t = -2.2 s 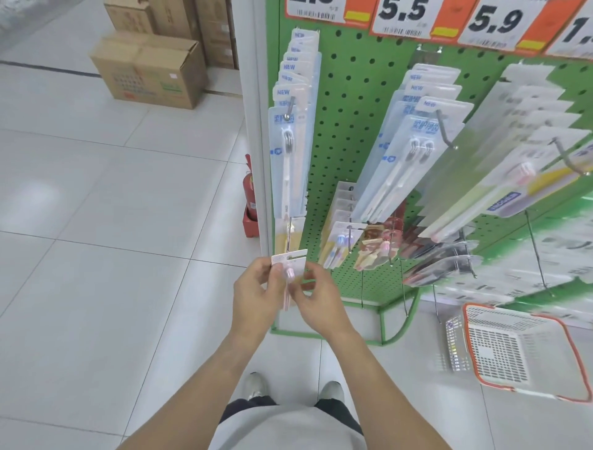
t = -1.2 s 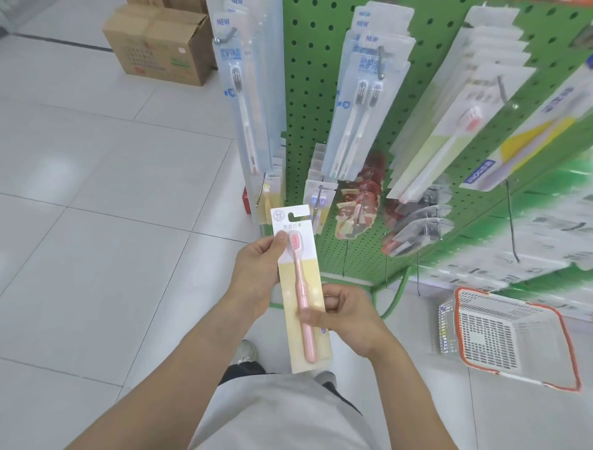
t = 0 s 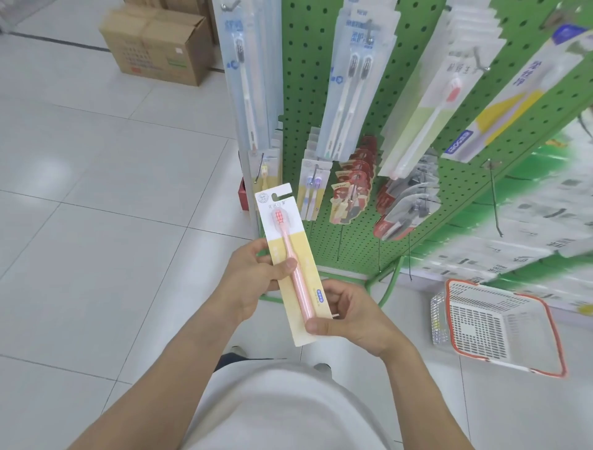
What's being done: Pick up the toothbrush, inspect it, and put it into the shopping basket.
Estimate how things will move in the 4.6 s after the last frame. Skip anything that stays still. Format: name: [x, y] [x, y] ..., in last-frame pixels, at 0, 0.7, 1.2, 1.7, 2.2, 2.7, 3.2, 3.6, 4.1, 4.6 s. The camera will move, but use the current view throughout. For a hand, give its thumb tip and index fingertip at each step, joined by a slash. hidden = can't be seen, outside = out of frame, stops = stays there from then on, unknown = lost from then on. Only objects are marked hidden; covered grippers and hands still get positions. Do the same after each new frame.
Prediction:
pink toothbrush in yellow-white pack: [294, 265] [242, 251] [242, 250] [247, 239] [246, 226] [243, 218] [250, 220] [267, 230] [245, 220] [228, 209]
left hand: [295, 265]/[289, 246] [241, 240]/[251, 234] [228, 219]/[244, 227] [219, 218]/[240, 223] [224, 206]/[243, 214] [237, 204]/[243, 208] [263, 221]/[260, 209] [268, 222]/[268, 212] [249, 207]/[248, 199] [231, 197]/[230, 191]
right hand: [305, 326]/[301, 293] [266, 324]/[269, 278] [283, 301]/[281, 273] [310, 266]/[296, 252] [304, 272]/[292, 243] [313, 271]/[296, 244] [271, 257]/[264, 229] [280, 250]/[273, 255] [271, 220]/[270, 212] [241, 221]/[249, 199]

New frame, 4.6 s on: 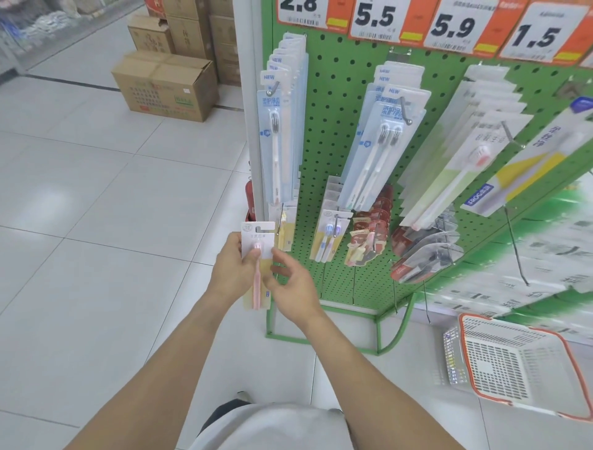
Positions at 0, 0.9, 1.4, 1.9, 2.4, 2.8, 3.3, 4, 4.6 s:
pink toothbrush in yellow-white pack: [258, 267] [273, 240] [277, 232] stops
yellow toothbrush in yellow-white pack: [285, 230] hidden hidden [266, 224] [224, 234] [274, 309] [291, 318] [295, 317] [286, 308]
left hand: [254, 248]/[253, 241] [274, 238]/[272, 231] [260, 211]/[265, 208] [266, 204]/[270, 209] [211, 211]/[216, 212] [238, 272]/[244, 275] [277, 265]/[277, 265] [279, 279]/[284, 277] [271, 278]/[277, 275]
right hand: [265, 272]/[271, 248] [275, 265]/[291, 237] [279, 281]/[275, 275] [287, 276]/[283, 270] [278, 285]/[276, 280] [267, 306]/[271, 303] [278, 313]/[287, 305] [288, 319]/[285, 304] [290, 325]/[278, 314]

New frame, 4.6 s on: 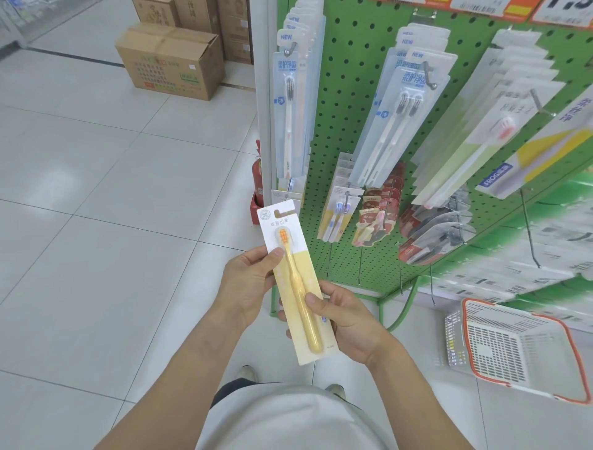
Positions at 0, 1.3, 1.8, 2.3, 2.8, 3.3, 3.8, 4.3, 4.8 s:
yellow toothbrush in yellow-white pack: [297, 282] [290, 275] [294, 274] [284, 273] [295, 275] [306, 287] [312, 309] [293, 298] [347, 337]
left hand: [282, 253]/[287, 251] [268, 243]/[277, 228] [292, 261]/[289, 239] [281, 258]/[269, 235] [276, 251]/[286, 241] [286, 260]/[296, 254] [296, 271]/[303, 261] [287, 278]/[288, 250] [340, 335]/[343, 325]
right hand: [301, 299]/[289, 289] [303, 303]/[303, 276] [307, 297]/[309, 273] [309, 320]/[307, 291] [323, 314]/[320, 305] [322, 308]/[320, 311] [319, 310]/[308, 311] [297, 320]/[305, 307] [356, 362]/[353, 357]

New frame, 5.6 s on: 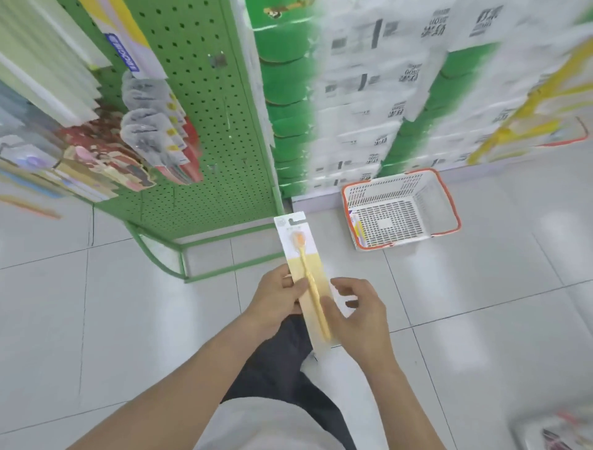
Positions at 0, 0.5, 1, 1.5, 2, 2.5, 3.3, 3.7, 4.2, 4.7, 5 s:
pink toothbrush in yellow-white pack: [23, 204] [23, 204] [23, 204] [23, 204] [23, 204] [23, 204] [23, 204] [23, 204] [23, 204] [11, 196] outside
yellow toothbrush in yellow-white pack: [309, 278] [390, 223] [383, 222] [376, 228] [381, 227] stops
blue toothbrush in yellow-white pack: [28, 178] [28, 178] [28, 178] [28, 178] [28, 178] [28, 178] [28, 178] [28, 178] [11, 175] outside outside
left hand: [304, 282]/[310, 273] [390, 214]/[385, 213] [372, 223]/[374, 223] [367, 232]/[369, 233] [392, 218]/[392, 222] [379, 256]/[381, 258] [192, 351]/[200, 348] [41, 305]/[50, 303] outside outside outside
right hand: [322, 300]/[329, 284] [401, 225]/[397, 220] [392, 225]/[387, 222] [384, 232]/[383, 231] [408, 227]/[406, 228] [425, 255]/[423, 259] [235, 327]/[232, 330] [92, 269]/[87, 271] [20, 203]/[27, 186] outside/[7, 180] outside/[10, 184]

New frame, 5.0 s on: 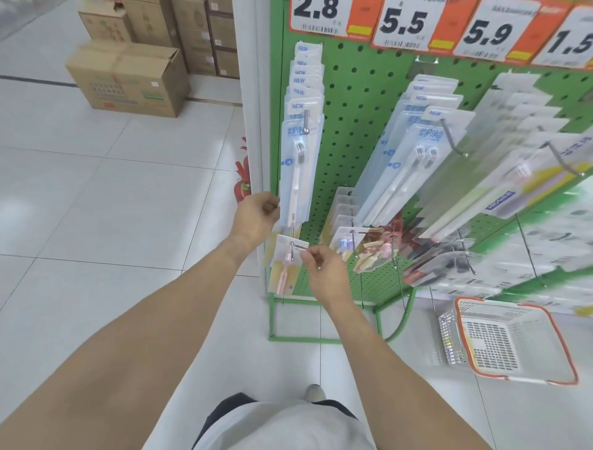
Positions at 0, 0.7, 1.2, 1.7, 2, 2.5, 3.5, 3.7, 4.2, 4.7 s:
blue toothbrush in yellow-white pack: [282, 232] [246, 246] [296, 342] [294, 347] [289, 341] [282, 324] [256, 309] [264, 289] [247, 311] [264, 307]
left hand: [271, 213]/[278, 209] [244, 218]/[249, 222] [256, 292]/[264, 297] [274, 309]/[284, 310] [261, 306]/[272, 307] [258, 310]/[261, 308] [232, 298]/[231, 292] [237, 302]/[221, 302] [241, 317]/[241, 303] [252, 306]/[258, 297]
right hand: [305, 251]/[305, 255] [308, 256]/[308, 250] [289, 325]/[286, 324] [290, 341]/[287, 334] [285, 346]/[277, 338] [294, 353]/[288, 347] [299, 345]/[289, 344] [298, 327]/[292, 328] [259, 373]/[262, 340] [279, 332]/[272, 317]

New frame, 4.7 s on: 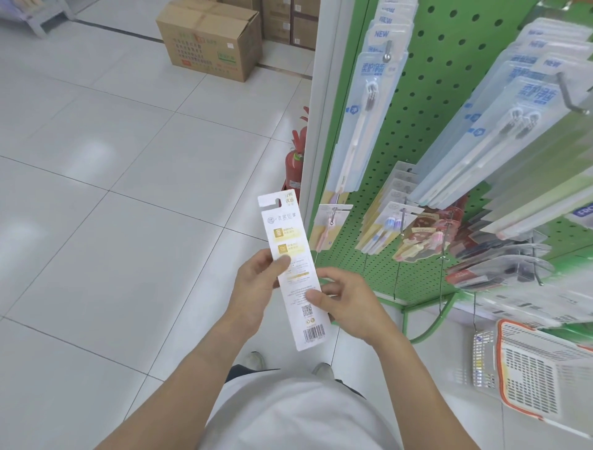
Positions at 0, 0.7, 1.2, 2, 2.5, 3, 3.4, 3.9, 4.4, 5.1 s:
blue toothbrush in yellow-white pack: [295, 269] [301, 279] [293, 277] [307, 260] [291, 265] [283, 278] [280, 241] [309, 201] [323, 207] [336, 204]
left hand: [285, 261]/[293, 254] [291, 257]/[293, 251] [276, 242]/[279, 235] [265, 236]/[275, 227] [287, 233]/[289, 240] [276, 220]/[286, 223] [281, 201]/[279, 212] [314, 177]/[310, 189] [330, 192]/[319, 193] [323, 181]/[328, 180]
right hand: [306, 292]/[303, 276] [316, 303]/[305, 285] [317, 326]/[306, 298] [343, 296]/[328, 286] [315, 307]/[303, 310] [295, 285]/[292, 285] [323, 270]/[321, 264] [349, 273]/[347, 273] [332, 282]/[329, 284] [340, 263]/[336, 265]

